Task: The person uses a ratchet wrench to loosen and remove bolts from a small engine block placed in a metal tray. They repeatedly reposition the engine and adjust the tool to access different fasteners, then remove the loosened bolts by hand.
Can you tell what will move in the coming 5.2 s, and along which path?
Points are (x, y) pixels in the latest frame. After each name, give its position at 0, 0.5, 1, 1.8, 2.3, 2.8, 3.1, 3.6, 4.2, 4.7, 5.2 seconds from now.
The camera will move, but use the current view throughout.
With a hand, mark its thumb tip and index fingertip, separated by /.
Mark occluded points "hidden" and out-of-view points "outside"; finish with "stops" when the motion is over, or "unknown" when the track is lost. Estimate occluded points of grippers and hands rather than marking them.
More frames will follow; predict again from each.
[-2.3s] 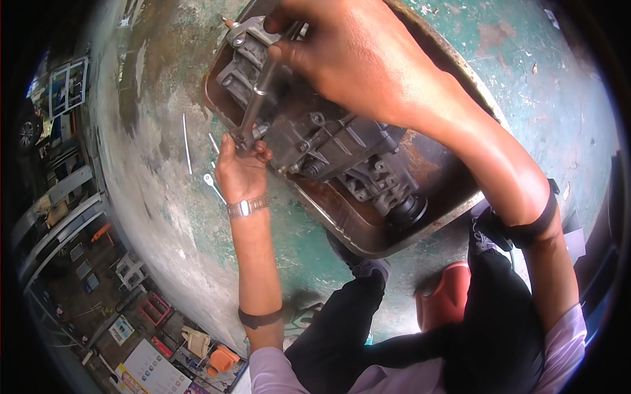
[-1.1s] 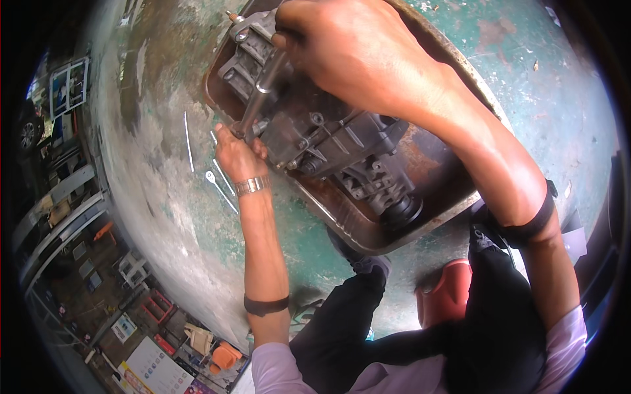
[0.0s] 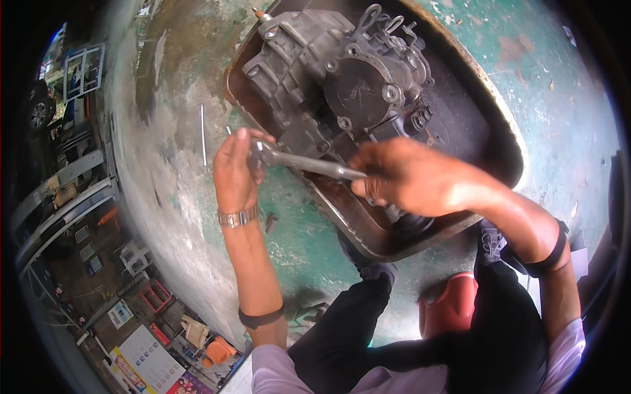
long chrome ratchet wrench with socket: (335, 170) (352, 181) (365, 190) (313, 198) (304, 191) (300, 191) (302, 189) (303, 187) (310, 189) (311, 192) (313, 194)
left hand: (243, 129)/(259, 133) (302, 187)/(294, 149) (317, 186)/(301, 161) (279, 155)/(261, 138) (276, 142)/(262, 127) (277, 140)/(269, 125) (275, 133)/(272, 123) (278, 129)/(270, 124) (261, 157)/(268, 152) (287, 141)/(267, 138) (282, 148)/(262, 144)
right hand: (355, 187)/(360, 177) (384, 202)/(393, 200) (395, 210)/(406, 207) (341, 235)/(350, 229) (324, 227)/(332, 220) (315, 231)/(328, 230) (317, 231)/(332, 231) (311, 226)/(328, 236) (327, 236)/(338, 233) (326, 246)/(342, 239) (326, 254)/(338, 235)

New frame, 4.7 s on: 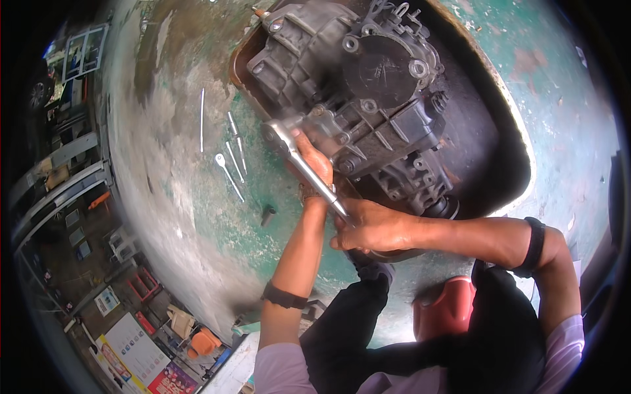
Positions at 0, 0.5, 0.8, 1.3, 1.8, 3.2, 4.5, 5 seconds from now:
long chrome ratchet wrench with socket: (319, 185) (320, 187) (317, 187) (328, 186) (320, 191) (329, 189) (355, 99) (330, 63)
gray metal engine block: (360, 98) (360, 98) (360, 98) (358, 96) (374, 95) (364, 99) (338, 92) (338, 92)
left hand: (295, 130)/(272, 126) (289, 137)/(266, 132) (292, 137)/(265, 131) (296, 137)/(270, 133) (399, 229)/(395, 210) (477, 201)/(469, 164) (469, 175)/(464, 170) (473, 173)/(467, 167)
right hand: (332, 244)/(348, 237) (332, 252)/(344, 232) (337, 249)/(345, 233) (349, 245)/(358, 232) (346, 249)/(364, 224) (344, 248)/(361, 231) (398, 66)/(415, 80) outside

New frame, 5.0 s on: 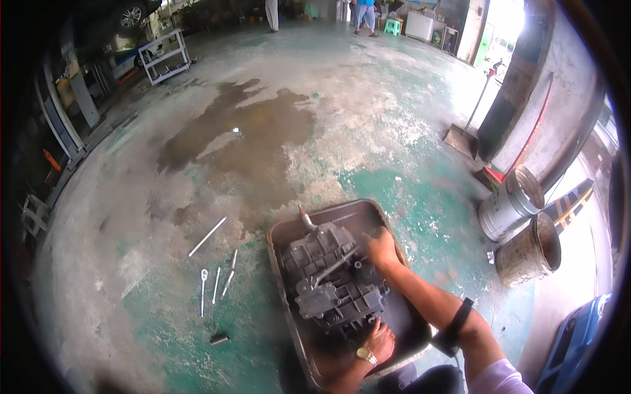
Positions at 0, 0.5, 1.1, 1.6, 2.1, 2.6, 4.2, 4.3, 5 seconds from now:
long chrome ratchet wrench with socket: (339, 263) (320, 248) (279, 283) (313, 330) (344, 304) (353, 252) (331, 321) (332, 322) (325, 343)
left hand: (392, 340)/(388, 338) (397, 344)/(393, 339) (401, 344)/(402, 331) (402, 334)/(397, 330) (403, 326)/(401, 318) (406, 328)/(402, 327) (406, 324)/(401, 316) (406, 324)/(401, 316) (409, 316)/(404, 313)
right hand: (361, 233)/(371, 235) (318, 206)/(329, 208) (251, 278)/(250, 272) (319, 373)/(322, 363) (377, 321)/(356, 307) (374, 234)/(374, 225) (358, 352)/(339, 344) (360, 350)/(340, 341) (330, 345)/(327, 333)

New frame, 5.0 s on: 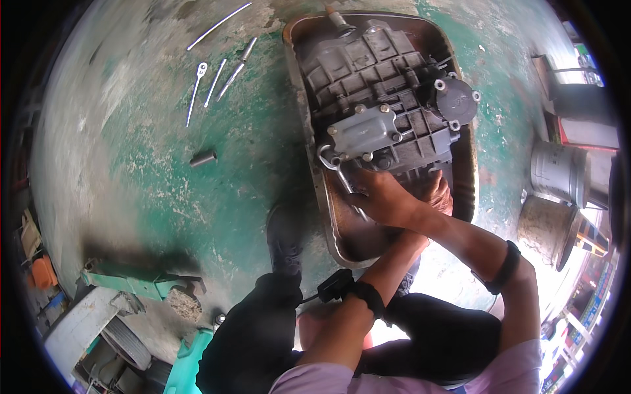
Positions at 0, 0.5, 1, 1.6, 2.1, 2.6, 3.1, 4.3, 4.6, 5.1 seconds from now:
long chrome ratchet wrench with socket: (349, 191) (347, 181) (343, 215) (385, 177) (355, 166) (357, 172) (364, 175) (380, 172) (397, 164) (410, 148)
left hand: (446, 200)/(442, 193) (451, 206)/(447, 195) (453, 204)/(450, 194) (323, 141)/(328, 135) (326, 93)/(335, 96) (331, 84)/(333, 94) (332, 78)/(336, 94) (334, 79)/(339, 100) (335, 81)/(340, 99) (344, 90)/(351, 106)
right hand: (354, 197)/(355, 178) (330, 203)/(344, 180) (334, 221)/(335, 213) (374, 178)/(376, 178) (348, 166)/(352, 166) (349, 158)/(350, 162) (358, 168)/(353, 164) (390, 178)/(380, 173) (426, 190)/(419, 186) (461, 164)/(458, 172)

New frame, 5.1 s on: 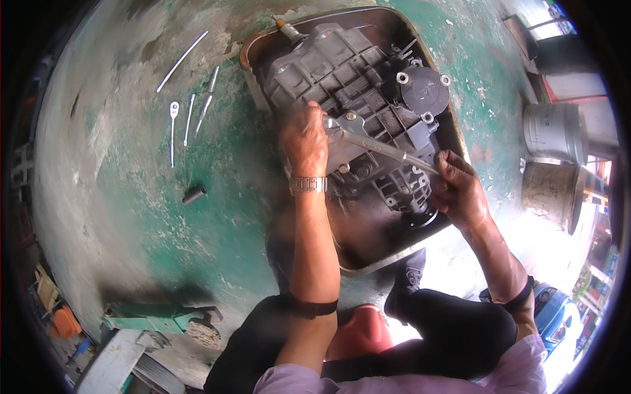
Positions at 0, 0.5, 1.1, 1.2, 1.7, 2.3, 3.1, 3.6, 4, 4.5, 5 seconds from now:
long chrome ratchet wrench with socket: (386, 151) (392, 102) (327, 68) (309, 79) (285, 168) (368, 170) (339, 181) (359, 185) (402, 106) (312, 64) (299, 188)
left hand: (308, 105)/(320, 119) (310, 108)/(320, 122) (318, 130)/(329, 130) (326, 135)/(332, 131) (154, 203)/(163, 184) (342, 98)/(332, 95) (319, 92)/(317, 92) (334, 86)/(328, 90) (326, 105)/(332, 111) (345, 125)/(332, 125) (321, 197)/(313, 189)
right hand: (443, 157)/(441, 165) (454, 76)/(445, 84) (307, 22)/(313, 18) (275, 38)/(277, 33) (262, 211)/(263, 208) (400, 218)/(391, 214) (374, 240)/(365, 216) (380, 238)/(383, 239) (462, 86)/(465, 99) (278, 20)/(285, 17) (262, 230)/(261, 230)

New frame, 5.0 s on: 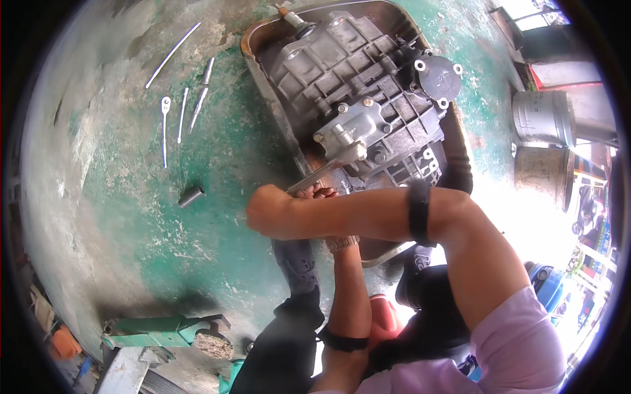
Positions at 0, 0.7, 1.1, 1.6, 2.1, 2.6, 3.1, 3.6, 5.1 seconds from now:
long chrome ratchet wrench with socket: (308, 180) (416, 90) (394, 165) (367, 179) (323, 194) (336, 191) (369, 155) (329, 187) (325, 181)
left hand: (330, 188)/(320, 181) (373, 141)/(347, 121) (348, 154)/(329, 114) (335, 142)/(326, 100) (327, 117)/(329, 97) (315, 94)/(308, 101) (295, 89)/(303, 99) (307, 97)/(304, 99) (304, 104)/(298, 104)
right hand: (271, 227)/(270, 228) (458, 60)/(444, 70) (446, 190)/(440, 183) (394, 230)/(390, 218) (321, 241)/(317, 234) (348, 225)/(341, 223) (421, 163)/(413, 163) (338, 224)/(333, 224) (343, 220)/(338, 222)

